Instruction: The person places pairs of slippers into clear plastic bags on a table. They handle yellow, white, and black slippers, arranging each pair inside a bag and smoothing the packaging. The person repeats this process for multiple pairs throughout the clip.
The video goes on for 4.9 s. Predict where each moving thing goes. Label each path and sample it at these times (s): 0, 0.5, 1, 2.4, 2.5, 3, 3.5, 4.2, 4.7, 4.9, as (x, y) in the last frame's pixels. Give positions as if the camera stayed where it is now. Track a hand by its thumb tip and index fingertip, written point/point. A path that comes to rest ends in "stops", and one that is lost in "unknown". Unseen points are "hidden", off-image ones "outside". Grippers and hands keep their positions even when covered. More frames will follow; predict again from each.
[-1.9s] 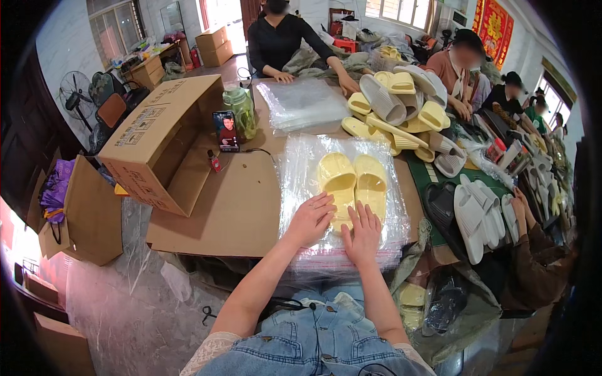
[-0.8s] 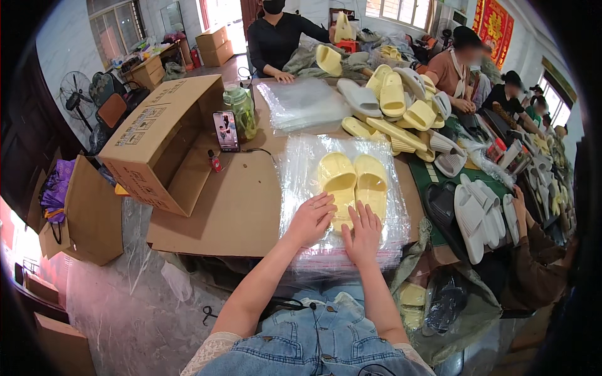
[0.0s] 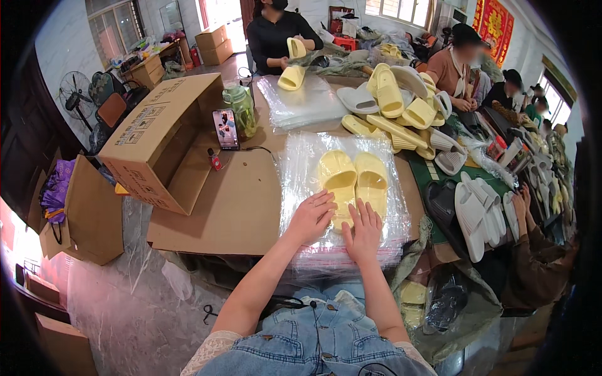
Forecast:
left hand: (330, 214)/(334, 207) (331, 214)/(335, 207) (331, 214)/(335, 207) (356, 316)/(382, 362) (355, 317)/(380, 363) (358, 322)/(380, 368) (357, 323)/(378, 365) (208, 197)/(217, 196) (202, 173)/(207, 167) (253, 188)/(256, 180)

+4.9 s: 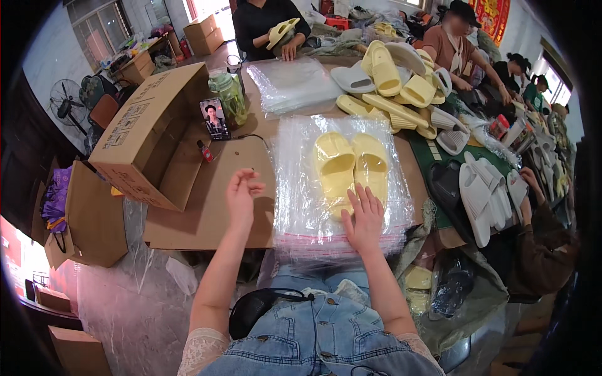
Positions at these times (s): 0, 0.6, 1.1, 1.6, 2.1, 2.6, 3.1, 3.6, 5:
bagged pair of yellow slippers: (352, 170) (352, 170) (352, 170) (352, 170) (351, 170) (344, 166) (372, 199) (443, 291) hidden
left hand: (246, 178)/(248, 170) (200, 182)/(193, 164) (309, 197)/(319, 185) (321, 204)/(328, 195) (322, 205)/(331, 195) (319, 205)/(327, 185) (317, 202)/(317, 179) (317, 201)/(317, 182) (321, 204)/(319, 187)

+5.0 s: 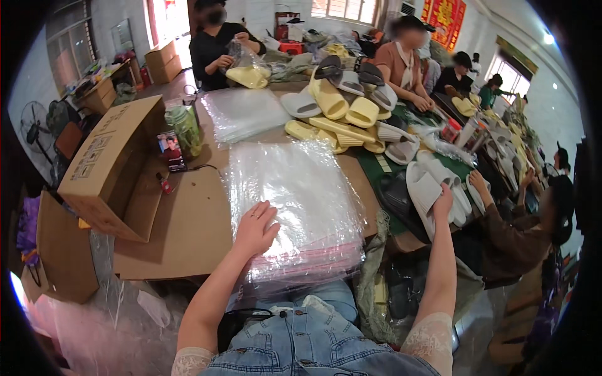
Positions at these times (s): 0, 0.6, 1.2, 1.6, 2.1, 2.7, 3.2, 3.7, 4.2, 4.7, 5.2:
pair of white slippers: (431, 193) (310, 198) (358, 191) (344, 219) (366, 241) (336, 266) (322, 239) (304, 205) (300, 198) stops
left hand: (275, 227)/(272, 211) (277, 227)/(273, 210) (277, 228)/(276, 212) (293, 220)/(289, 196) (297, 237)/(299, 223) (296, 222)/(298, 212) (318, 249)/(326, 234) (308, 260)/(324, 243) (284, 249)/(287, 218) (298, 246)/(301, 218) (262, 281)/(280, 261)
right hand: (433, 186)/(437, 182) (317, 191)/(324, 183) (366, 181)/(367, 180) (353, 212)/(355, 207) (374, 235)/(372, 224) (348, 265)/(347, 256) (323, 238)/(328, 232) (303, 196)/(309, 197) (292, 229)/(302, 207) (327, 225)/(325, 212) (373, 248)/(368, 230)

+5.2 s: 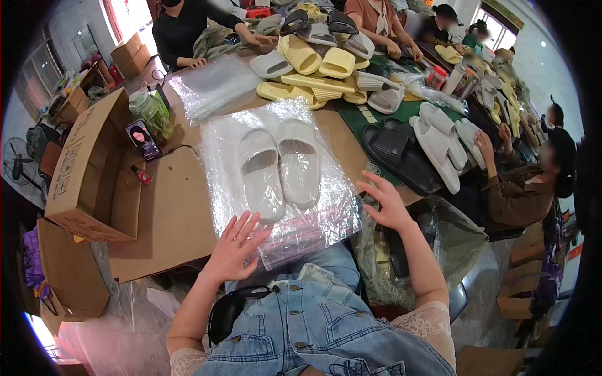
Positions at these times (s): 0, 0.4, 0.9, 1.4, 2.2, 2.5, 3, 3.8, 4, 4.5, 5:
clear plastic bag: (278, 174) (276, 170) (271, 166) stops
left hand: (255, 256)/(269, 232) (247, 233)/(250, 232) (239, 208)/(241, 223) (254, 210)/(248, 197) unknown
right hand: (367, 206)/(359, 187) (354, 184)/(352, 190) (316, 184)/(320, 162) (272, 215)/(268, 191) (303, 195)/(310, 173) stops

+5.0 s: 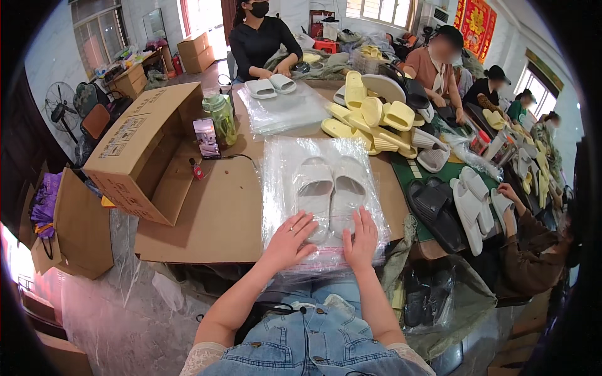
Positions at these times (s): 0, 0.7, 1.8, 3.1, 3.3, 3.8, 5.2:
pair of white slippers: (331, 195) (331, 195) (328, 191) (436, 300) (417, 307) (398, 309) (403, 309)
clear plastic bag: (322, 196) (322, 196) (325, 195) (434, 303) (418, 307) (400, 308) (403, 309)
pair of white slippers: (472, 207) (472, 207) (472, 207) (472, 207) (472, 207) (472, 207) (382, 176)
left hand: (314, 248)/(315, 223) (314, 248)/(315, 224) (313, 250)/(313, 221) (303, 240)/(296, 212) (301, 240)/(295, 212) (304, 242)/(296, 214) (309, 242)/(298, 215)
right hand: (346, 231)/(356, 213) (345, 231)/(356, 213) (322, 183)/(335, 185) (434, 314)/(436, 314) (406, 321)/(407, 321) (365, 309)/(370, 308) (379, 184)/(387, 166)

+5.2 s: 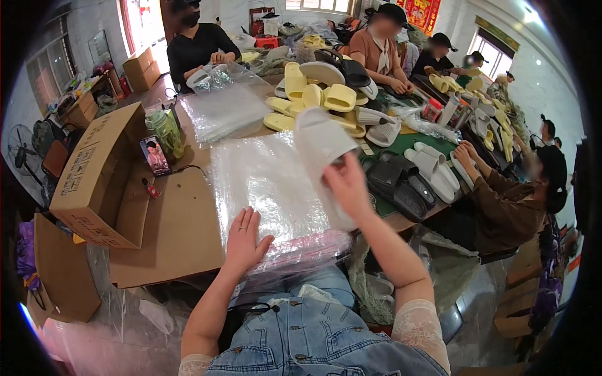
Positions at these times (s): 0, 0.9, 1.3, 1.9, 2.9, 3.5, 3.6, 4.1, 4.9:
pair of white slippers: (327, 160) (288, 198) (330, 219) (357, 227) (320, 256) (293, 218) (287, 204) (281, 187) (282, 194)
left hand: (270, 238)/(254, 214) (272, 239)/(255, 214) (271, 238)/(262, 219) (281, 237)/(276, 212) (285, 216)/(292, 202) (308, 232)/(317, 215) (304, 233)/(313, 216) (277, 249)/(281, 218) (244, 259)/(253, 254)
right hand: (325, 168)/(331, 149) (291, 190)/(295, 187) (341, 211)/(337, 203) (367, 218)/(362, 208) (334, 253)/(336, 248) (293, 215)/(296, 210) (285, 203)/(292, 199) (273, 192)/(283, 177) (340, 239)/(335, 235)

